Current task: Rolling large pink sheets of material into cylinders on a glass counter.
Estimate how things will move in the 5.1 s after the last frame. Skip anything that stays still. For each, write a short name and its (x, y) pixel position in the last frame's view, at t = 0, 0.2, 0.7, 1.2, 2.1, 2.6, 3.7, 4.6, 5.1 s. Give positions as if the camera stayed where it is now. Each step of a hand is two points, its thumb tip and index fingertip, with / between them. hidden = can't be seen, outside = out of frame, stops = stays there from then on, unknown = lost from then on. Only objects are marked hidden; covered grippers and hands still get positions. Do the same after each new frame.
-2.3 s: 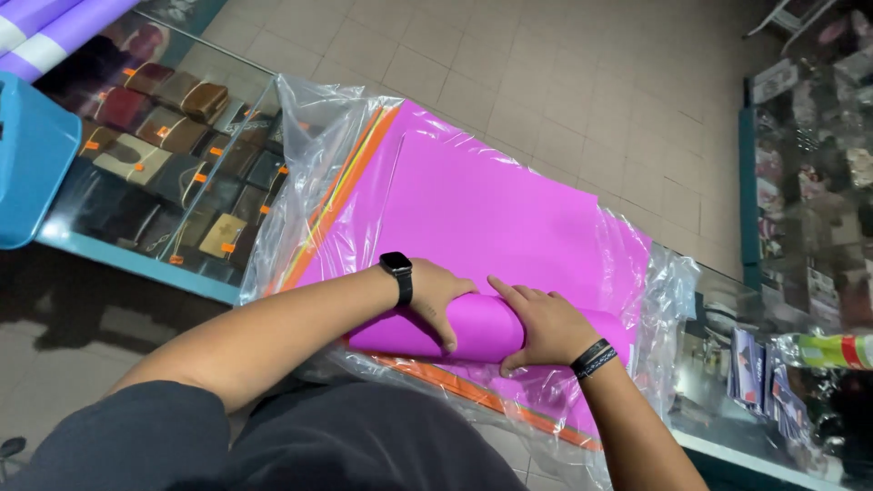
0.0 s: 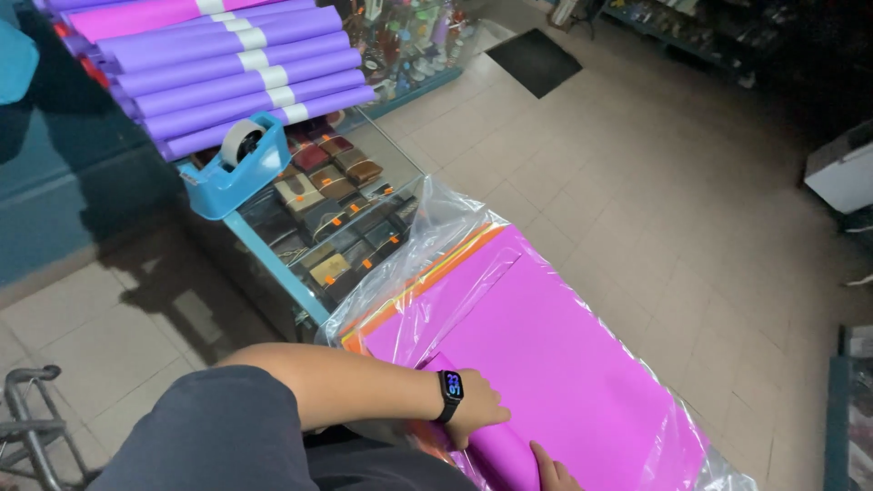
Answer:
pink foam sheet: (525, 409) (525, 408) (522, 414) (528, 405) (527, 405) (530, 401) (530, 399) (508, 389) (503, 383)
left hand: (461, 450)/(498, 418) (460, 434)/(493, 416) (467, 420)/(488, 416) (477, 412)/(493, 403) (464, 407)/(474, 389) (468, 397)/(478, 381) (469, 370)/(478, 368) (443, 371)/(449, 359) (439, 375)/(434, 359)
right hand: (524, 485)/(534, 440) (521, 488)/(531, 444) (517, 487)/(523, 465) (514, 482)/(528, 465) (521, 468)/(534, 458) (516, 469)/(526, 457) (523, 466)/(525, 453) (516, 454)/(535, 451) (518, 459)/(540, 442)

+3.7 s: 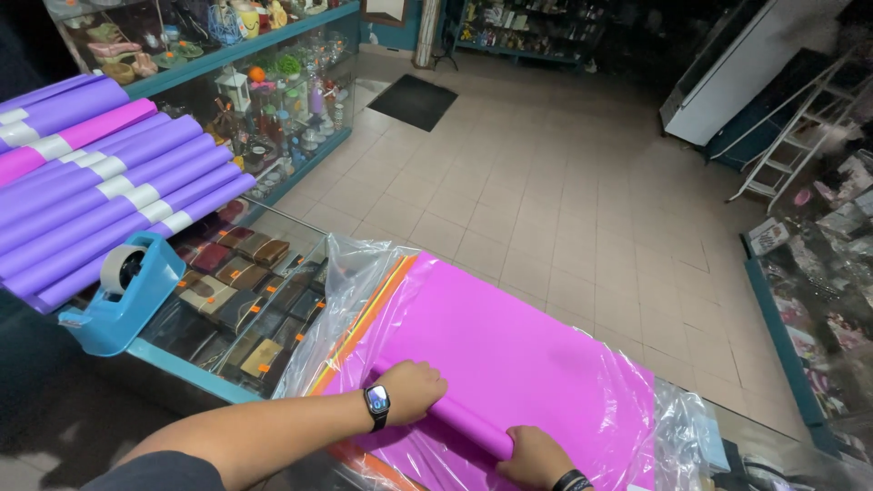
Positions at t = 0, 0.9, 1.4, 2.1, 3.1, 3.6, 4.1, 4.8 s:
pink foam sheet: (488, 402) (465, 402) (459, 398) (454, 400) (462, 413) (473, 426) (465, 428) (459, 448)
left hand: (424, 399)/(432, 394) (399, 411)/(402, 397) (394, 416)/(387, 403) (387, 398)/(400, 375) (407, 365)/(403, 387) (384, 329)/(399, 376) (384, 429)/(391, 415) (411, 438)/(420, 413)
right hand: (503, 468)/(503, 455) (493, 460)/(509, 449) (496, 464)/(510, 439) (483, 461)/(502, 450) (507, 473)/(516, 467) (514, 474)/(523, 466) (502, 487)/(519, 465) outside/(495, 481)

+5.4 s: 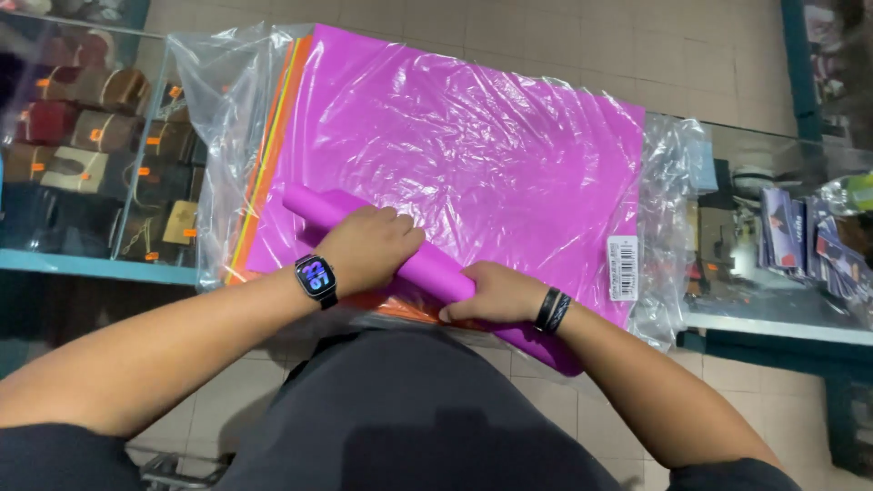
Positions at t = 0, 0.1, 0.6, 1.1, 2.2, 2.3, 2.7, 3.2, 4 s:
pink foam sheet: (430, 270) (426, 271) (470, 313) (491, 322) (565, 145) (606, 169) (725, 227) (835, 239) (717, 283)
left hand: (392, 251)/(409, 238) (394, 282)/(406, 257) (444, 331)/(442, 296) (462, 346)/(463, 321) (657, 256)/(638, 233) (693, 260)/(670, 240) (792, 296)/(767, 279) (840, 288)/(788, 276) (734, 323)/(688, 305)
right hand: (449, 317)/(456, 306) (452, 310)/(467, 284) (492, 354)/(498, 340) (510, 345)/(518, 328) (712, 356)/(642, 303) (720, 351)/(653, 312) (735, 357)/(676, 345) (752, 304)/(727, 305) (819, 250)/(821, 235)

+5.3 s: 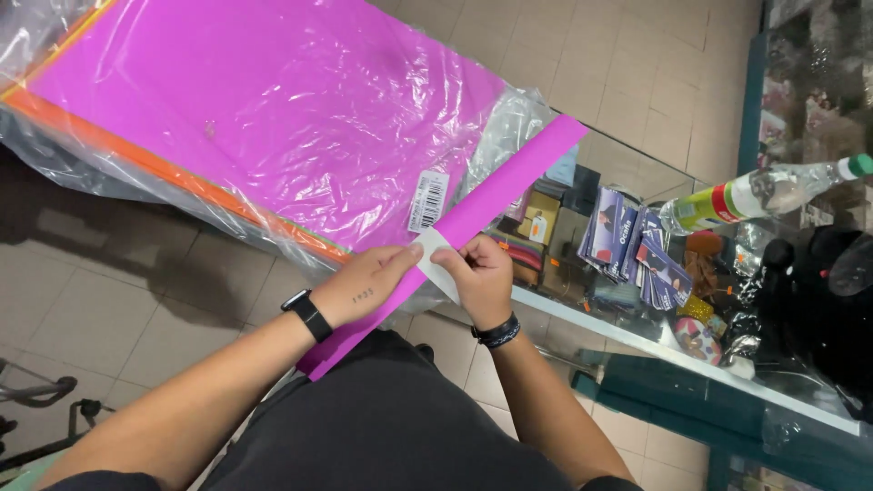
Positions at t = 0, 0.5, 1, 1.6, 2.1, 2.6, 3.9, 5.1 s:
pink foam sheet: (436, 245) (378, 217) (447, 210) (517, 246) (500, 282) (450, 285) (120, 163) outside
paper strip, white with purple printed side: (436, 259) (305, 212) (424, 216) (543, 271) (534, 321) (431, 319) outside outside
left hand: (405, 247)/(415, 276) (355, 227)/(347, 261) (436, 227)/(414, 223) (511, 267)/(474, 266) (506, 285)/(483, 296) (421, 287)/(423, 308) (104, 178)/(125, 197) outside
right hand: (432, 251)/(457, 263) (372, 232)/(394, 242) (452, 227)/(466, 221) (516, 258)/(509, 242) (480, 297)/(475, 255) (438, 312)/(446, 274) (97, 173)/(117, 158) outside

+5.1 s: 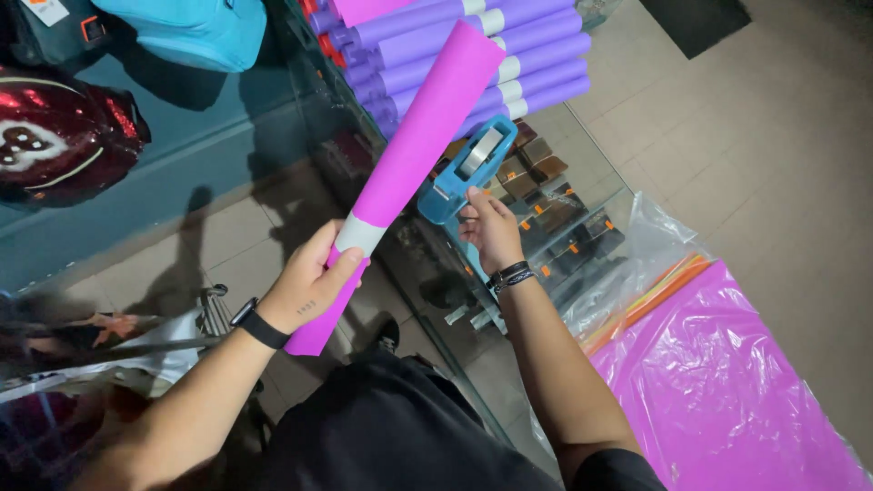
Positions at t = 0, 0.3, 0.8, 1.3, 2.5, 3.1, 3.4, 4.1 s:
pink foam sheet: (379, 205) (376, 172) (394, 134) (399, 121) (458, 152) (462, 167) (456, 170) (412, 187)
paper strip, white with purple printed side: (359, 237) (354, 199) (368, 150) (369, 124) (440, 153) (451, 164) (449, 163) (414, 187)
piece of clear tape: hidden hidden (455, 197) (443, 219) (464, 159) (452, 153) (445, 161) hidden
left hand: (358, 252)/(365, 236) (352, 210)/(359, 200) (365, 155)/(374, 156) (359, 127)/(372, 135) (422, 151)/(426, 164) (437, 168)/(439, 177) (436, 169)/(433, 185) (394, 184)/(406, 195)
right hand: (467, 188)/(465, 199) (462, 188)/(460, 198) (464, 197)/(462, 216) (446, 223)/(442, 231) (471, 160)/(467, 153) (458, 160)/(462, 143) (454, 177)/(452, 160) (407, 202)/(414, 168)

